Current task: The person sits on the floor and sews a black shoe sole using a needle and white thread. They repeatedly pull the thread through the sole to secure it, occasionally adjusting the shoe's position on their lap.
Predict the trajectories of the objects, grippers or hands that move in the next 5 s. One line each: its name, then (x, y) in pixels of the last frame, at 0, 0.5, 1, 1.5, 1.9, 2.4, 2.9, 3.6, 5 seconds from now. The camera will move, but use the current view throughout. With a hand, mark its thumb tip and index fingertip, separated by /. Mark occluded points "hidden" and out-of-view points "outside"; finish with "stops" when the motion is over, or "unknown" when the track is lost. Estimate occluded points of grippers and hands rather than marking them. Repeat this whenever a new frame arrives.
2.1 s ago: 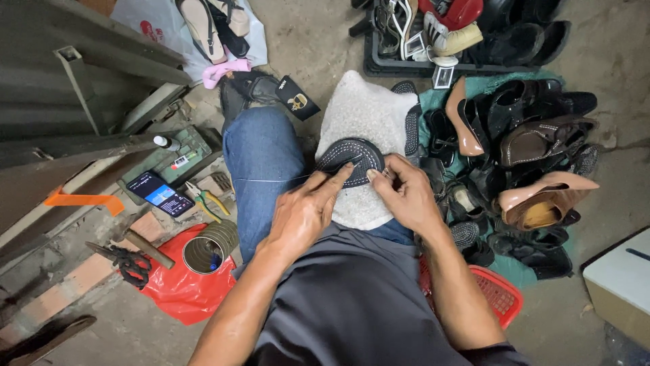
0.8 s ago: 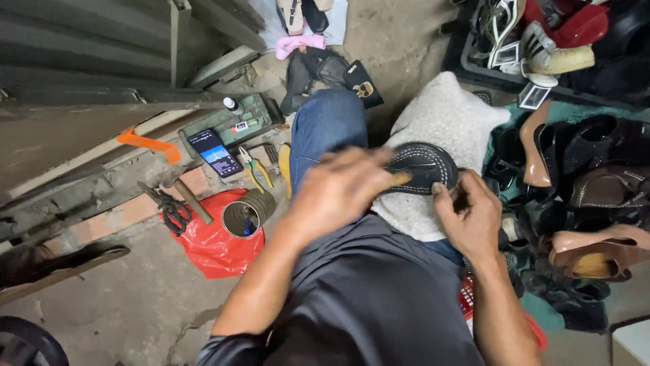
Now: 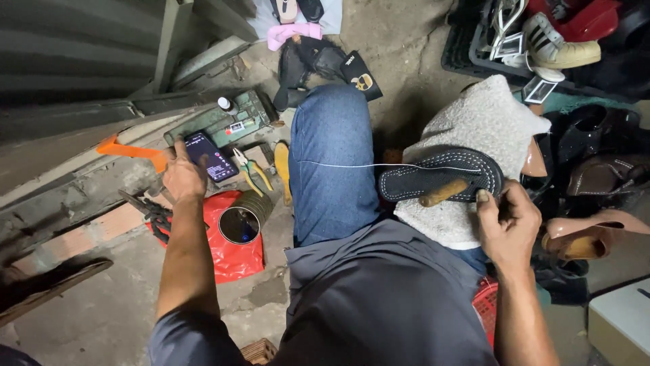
black stitched shoe sole: (443, 176) (444, 178) (445, 173) (446, 175) (446, 173) (447, 172) (441, 169) (406, 185) (407, 182)
wooden-handled sewing awl: (444, 192) (447, 191) (446, 183) (447, 183) (449, 181) (450, 180) (443, 175) (347, 188) (345, 189)
white thread: (376, 165) (378, 166) (380, 163) (381, 164) (380, 164) (381, 162) (375, 160) (450, 194) (436, 179)
left hand: (203, 158)/(179, 138) (187, 153)/(182, 137) (196, 168)/(186, 154) (191, 165)/(178, 139) (193, 163)/(180, 140) (196, 168)/(174, 140) (296, 182)/(293, 173) (401, 196)/(411, 176) (394, 185)/(408, 174)
right hand: (484, 197)/(491, 206) (487, 198)/(492, 206) (486, 195)/(497, 211) (488, 194)/(496, 210) (488, 191)/(495, 208) (489, 191)/(496, 207) (484, 188)/(492, 203) (480, 189)/(469, 199) (440, 189)/(433, 179)

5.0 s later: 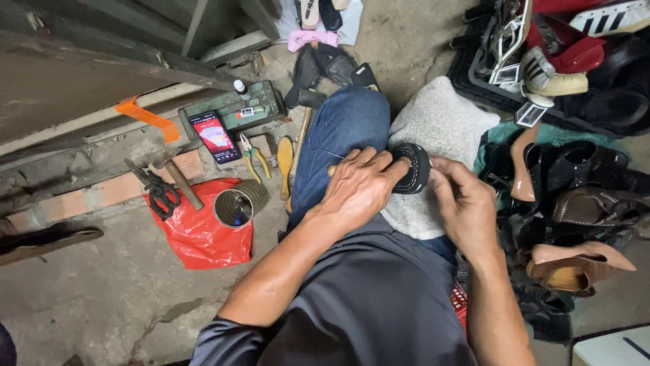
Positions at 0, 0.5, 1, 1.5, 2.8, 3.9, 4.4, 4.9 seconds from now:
black stitched shoe sole: (404, 170) (404, 169) (401, 171) (401, 171) (428, 167) (414, 170) stops
wooden-handled sewing awl: (347, 171) (344, 167) (303, 160) (344, 177) (407, 176) (408, 201) stops
white thread: (430, 166) (429, 174) (362, 159) (383, 158) (427, 168) (358, 164) stops
left hand: (392, 170)/(405, 162) (393, 168)/(399, 162) (343, 171)/(308, 166) (362, 178)/(356, 177) (420, 174)/(418, 171) (411, 190)/(430, 177) stops
right hand: (433, 175)/(427, 165) (429, 185)/(431, 155) (434, 189)/(433, 172) (503, 201)/(491, 216) (432, 187)/(446, 194) (484, 179)/(481, 185) (472, 183)/(478, 177) (538, 192)/(509, 211)

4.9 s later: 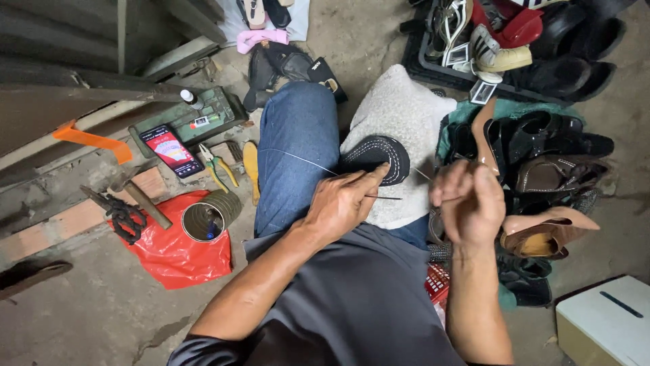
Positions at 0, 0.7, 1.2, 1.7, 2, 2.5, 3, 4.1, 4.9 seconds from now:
black stitched shoe sole: (372, 161) (386, 163) (389, 155) (389, 154) (388, 155) (389, 156) (388, 156) (356, 173) (332, 259)
wooden-handled sewing awl: (368, 196) (370, 170) (384, 167) (379, 170) (377, 170) (379, 171) (378, 172) hidden hidden
white thread: (313, 163) (306, 159) (330, 152) (330, 152) (329, 153) (330, 153) (329, 153) (285, 158) (370, 221)
left hand: (372, 184)/(388, 169) (371, 180)/(382, 155) (372, 181)/(394, 161) (375, 182)/(396, 169) (374, 179)/(396, 168) (374, 178)/(394, 169) (374, 179)/(393, 170) (340, 178)/(359, 167) (304, 262)/(320, 255)
right hand: (489, 171)/(465, 193) (403, 179)/(412, 189) (412, 171)/(421, 184) (409, 170)/(420, 183) (408, 171)/(419, 183) (407, 172)/(420, 185) (407, 172)/(419, 185) (371, 187)/(380, 179) (387, 241)/(379, 229)

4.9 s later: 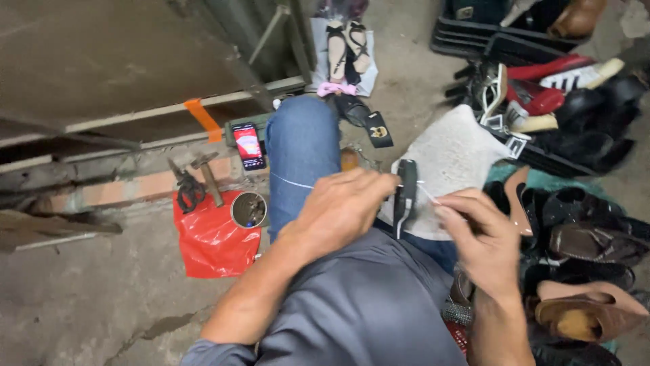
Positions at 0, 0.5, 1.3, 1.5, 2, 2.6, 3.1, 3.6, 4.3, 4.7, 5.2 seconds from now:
black stitched shoe sole: (404, 195) (426, 214) (397, 187) (393, 184) (388, 183) (397, 190) (397, 190) (398, 187) (416, 171) (414, 175) (418, 171)
wooden-handled sewing awl: hidden hidden hidden hidden hidden (351, 163) (380, 173) (383, 164) (400, 153) (291, 164) (414, 164)
white thread: (427, 194) (459, 206) (420, 169) (408, 161) (402, 163) (381, 157) (391, 142) (395, 152) (420, 149) (370, 157) (371, 154)
left hand: (386, 188)/(396, 190) (408, 214)/(417, 207) (386, 170)/(389, 158) (386, 159)/(384, 153) (383, 155)/(377, 160) (361, 165)/(350, 165) (382, 173)/(387, 164) (397, 157)/(383, 171) (414, 152)/(416, 150) (298, 165)/(296, 172) (419, 164)/(426, 162)
right hand: (439, 212)/(433, 202) (469, 216)/(468, 202) (425, 185)/(425, 153) (415, 178)/(409, 141) (408, 173)/(390, 146) (447, 183)/(444, 187) (453, 149)/(449, 166) (405, 172)/(410, 160) (429, 167)/(437, 158) (452, 167)/(449, 176) (453, 171)/(453, 152)

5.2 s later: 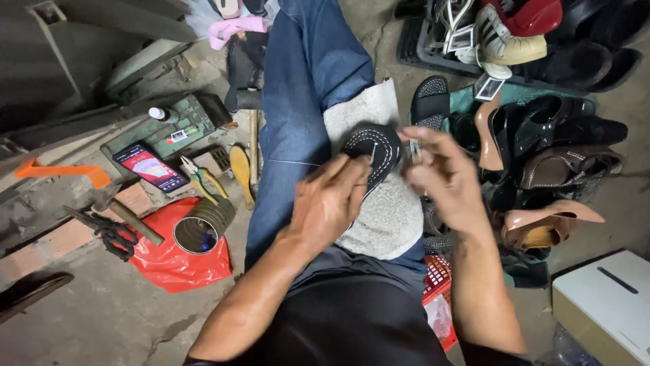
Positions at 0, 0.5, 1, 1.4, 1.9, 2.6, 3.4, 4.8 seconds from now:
black stitched shoe sole: (368, 165) (371, 168) (370, 182) (369, 184) (363, 176) (348, 173) (357, 172) (346, 170)
wooden-handled sewing awl: (357, 175) (377, 196) (371, 167) (369, 169) (361, 162) (339, 163) (320, 164) (279, 149)
white thread: (299, 163) (306, 170) (311, 170) (307, 173) (351, 152) (379, 151) (283, 164) hidden
left hand: (364, 174)/(372, 169) (378, 178)/(399, 160) (356, 188)/(375, 160) (357, 185)/(388, 164) (340, 181)/(370, 168) (320, 152)/(328, 135) (155, 177)/(120, 159) (324, 144)/(324, 108)
right hand: (410, 172)/(410, 135) (404, 182)/(407, 186) (393, 173)/(401, 186) (391, 177)/(402, 189) (380, 173)/(396, 185) (352, 160)/(373, 167) (367, 156)/(383, 158) (443, 143)/(448, 153)

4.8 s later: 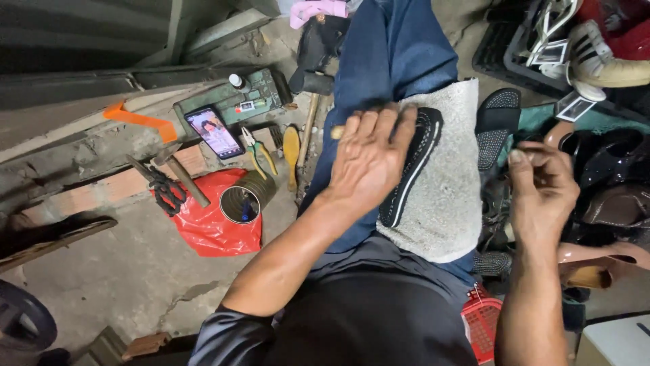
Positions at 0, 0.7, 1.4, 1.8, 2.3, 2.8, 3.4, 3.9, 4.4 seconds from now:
wooden-handled sewing awl: (351, 133) (342, 151) (344, 154) (343, 142) (361, 138) (349, 147) (386, 164) (329, 166) (278, 168)
white thread: hidden (449, 154) (457, 143) (450, 149) (391, 140) (393, 141) (418, 142) (420, 130) (359, 152)
left hand: (398, 136)/(407, 99) (403, 147)/(407, 140) (407, 153)/(415, 143) (402, 141)/(412, 132) (413, 156)/(352, 148) (371, 152)/(366, 153) (403, 165)/(408, 172) (413, 140)/(417, 133) (294, 170)/(288, 185)
right hand: (516, 157)/(519, 168) (461, 172)/(457, 162) (455, 161)/(460, 137) (453, 166)/(460, 117) (450, 174)/(434, 139) (477, 160)/(479, 179) (420, 171)/(441, 120) (430, 170)/(446, 122) (437, 173)/(448, 158)

